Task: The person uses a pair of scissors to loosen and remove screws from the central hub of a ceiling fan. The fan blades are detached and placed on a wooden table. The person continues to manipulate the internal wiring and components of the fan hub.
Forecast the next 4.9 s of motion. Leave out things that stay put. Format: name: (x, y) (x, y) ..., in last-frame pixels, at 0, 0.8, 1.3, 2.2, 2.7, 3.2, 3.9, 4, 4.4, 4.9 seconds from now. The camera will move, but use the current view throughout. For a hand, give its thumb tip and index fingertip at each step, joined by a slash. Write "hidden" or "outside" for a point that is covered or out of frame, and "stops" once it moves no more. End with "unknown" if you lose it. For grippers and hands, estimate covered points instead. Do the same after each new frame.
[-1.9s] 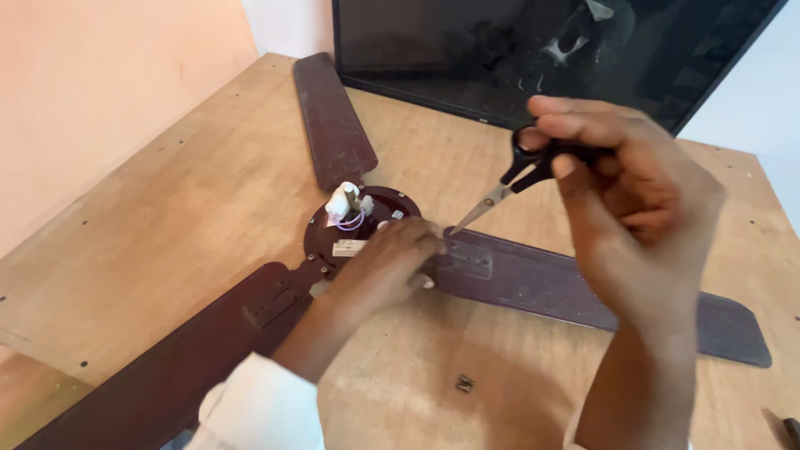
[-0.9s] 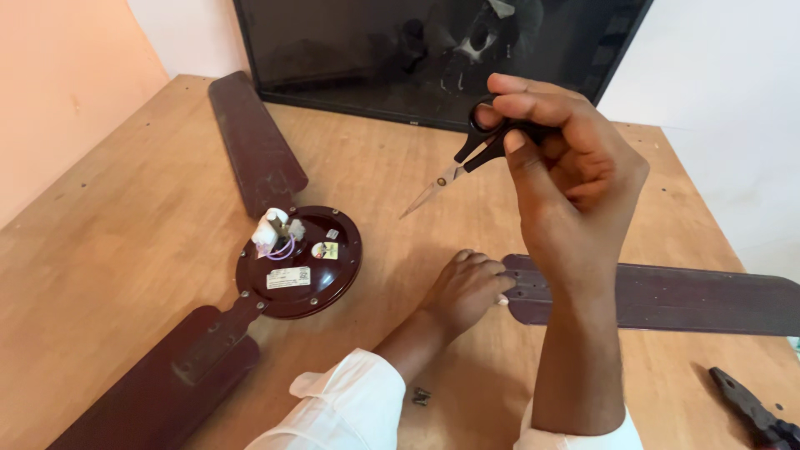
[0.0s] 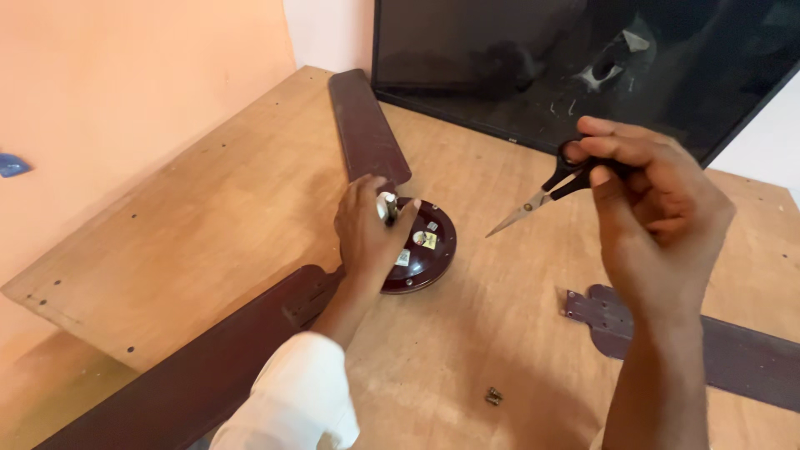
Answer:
black-handled scissors: (550, 190) (508, 207) (478, 218) (471, 212) (494, 205) (500, 205) (488, 209) (486, 209) (476, 211) (465, 225)
maroon ceiling fan with two blades: (402, 245) (380, 339) (370, 394) (352, 370) (385, 295) (394, 259) (397, 263) (399, 268) (401, 275) (401, 266)
left hand: (418, 199)/(382, 176) (388, 290)/(372, 272) (386, 346)/(380, 316) (382, 364)/(346, 306) (401, 285)/(382, 237) (402, 259)/(394, 210) (404, 262)/(390, 216) (407, 264)/(392, 218) (414, 264)/(399, 223) (419, 254)/(405, 219)
right hand: (599, 163)/(589, 144) (543, 182)/(522, 165) (506, 198)/(480, 184) (503, 192)/(475, 174) (527, 182)/(504, 165) (532, 185)/(508, 169) (521, 193)/(493, 172) (519, 194)/(491, 173) (507, 195)/(479, 176) (492, 210)/(464, 190)

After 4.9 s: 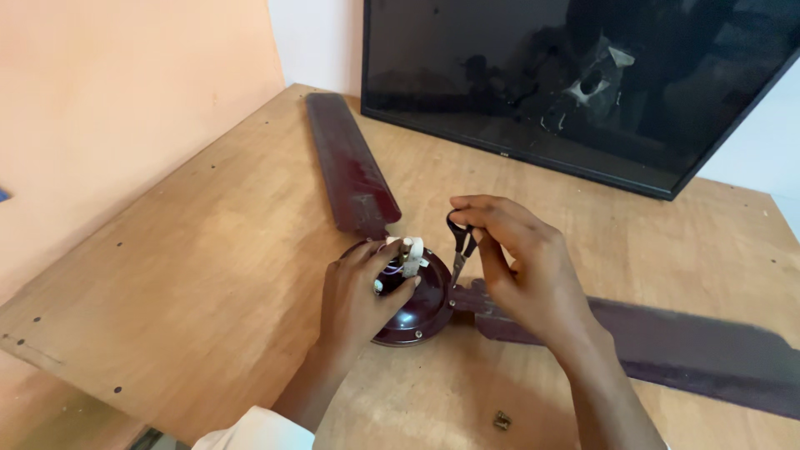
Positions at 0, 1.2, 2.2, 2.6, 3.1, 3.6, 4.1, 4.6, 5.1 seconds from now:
maroon ceiling fan with two blades: (399, 294) (388, 289) (383, 283) stops
left hand: (416, 277)/(400, 241) (455, 273)/(467, 248) (439, 280)/(462, 263) (434, 282)/(460, 264) (438, 280)/(458, 267) (436, 284)/(453, 269) (440, 287)/(456, 271) (443, 281)/(451, 272) (438, 284)/(455, 270)
right hand: (489, 234)/(460, 215) (493, 221)/(474, 203) (497, 231)/(477, 203) (495, 229)/(473, 203) (496, 233)/(476, 208) (496, 229)/(473, 211) (493, 230)/(469, 221) (489, 235)/(484, 251) (477, 208)/(478, 194)

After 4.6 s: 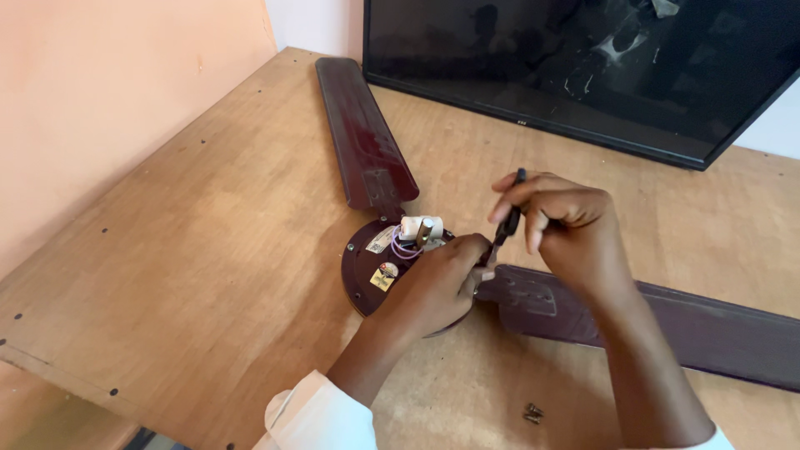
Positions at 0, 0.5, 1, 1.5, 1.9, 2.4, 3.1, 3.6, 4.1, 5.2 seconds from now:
black-handled scissors: (502, 234) (501, 235) (507, 238) (507, 236) (506, 235) (506, 237) (527, 246) (518, 240) (495, 238) (495, 238)
left hand: (474, 270)/(482, 260) (467, 274)/(487, 259) (490, 271)/(491, 262) (492, 270)/(488, 260) (491, 268)/(488, 259) (490, 270)/(491, 259) (473, 285)/(494, 263) (463, 275)/(496, 252) (460, 277)/(494, 239) (459, 278)/(496, 226)
right hand: (530, 221)/(527, 240) (521, 190)/(520, 174) (526, 188)/(531, 180) (524, 186)/(528, 178) (524, 186)/(527, 178) (522, 188)/(528, 179) (552, 205)/(552, 182) (549, 202)/(536, 184) (506, 208)/(513, 192) (515, 216)/(510, 181)

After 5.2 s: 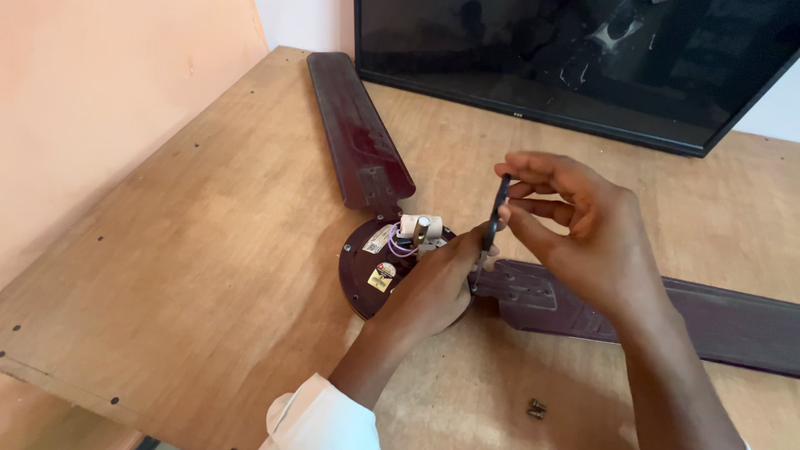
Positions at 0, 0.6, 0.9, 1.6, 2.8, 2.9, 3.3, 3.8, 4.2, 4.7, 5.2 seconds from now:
left hand: (457, 275)/(492, 221) (462, 277)/(494, 241) (464, 279)/(491, 241) (461, 272)/(489, 231) (476, 262)/(489, 250) (480, 263)/(489, 251) (482, 266)/(490, 249) (479, 263)/(493, 248) stops
right hand: (509, 210)/(504, 175) (484, 213)/(506, 168) (518, 221)/(480, 180) (517, 202)/(509, 190) (517, 198)/(498, 179) (524, 198)/(500, 182) (524, 203)/(503, 180) (510, 195)/(502, 173) stops

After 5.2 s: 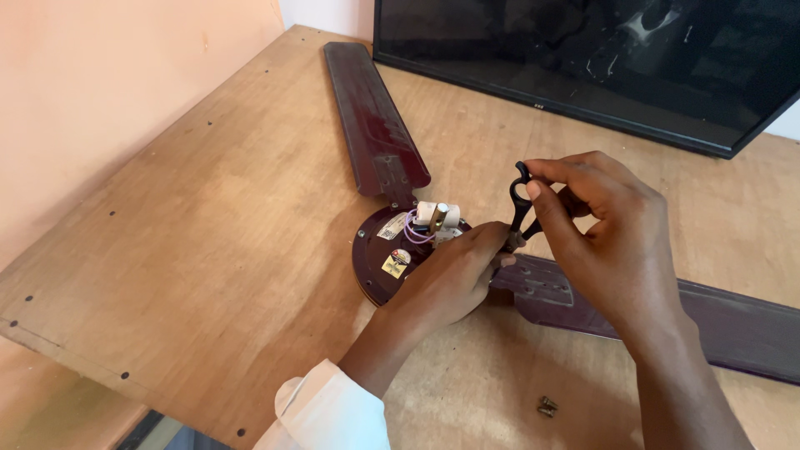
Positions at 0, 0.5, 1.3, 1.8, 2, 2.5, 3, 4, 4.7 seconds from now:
left hand: (491, 258)/(509, 243) (488, 257)/(508, 243) (483, 265)/(516, 243) (484, 269)/(516, 244) (488, 266)/(513, 241) (481, 264)/(512, 243) (475, 271)/(510, 244) (482, 267)/(508, 248) (483, 265)/(507, 245)
right hand: (534, 185)/(530, 168) (536, 185)/(531, 167) (546, 197)/(548, 169) (544, 196)/(543, 170) (557, 199)/(539, 170) (532, 190)/(525, 161) (526, 189)/(526, 157) (547, 201)/(529, 177) (557, 200)/(543, 180)

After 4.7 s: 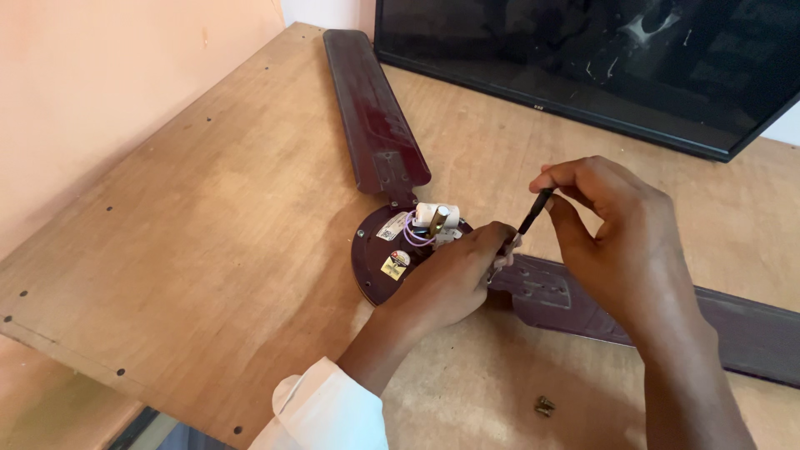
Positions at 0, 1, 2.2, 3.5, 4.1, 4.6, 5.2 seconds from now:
left hand: (484, 265)/(509, 245) (513, 261)/(507, 242) (514, 256)/(509, 244) (487, 254)/(508, 235) (476, 257)/(507, 208) (472, 262)/(510, 211) (479, 263)/(510, 209)
right hand: (560, 199)/(546, 179) (531, 200)/(534, 179) (521, 207)/(527, 188) (543, 197)/(535, 171) (573, 185)/(554, 178) (566, 181)/(554, 162) (545, 196)/(520, 170)

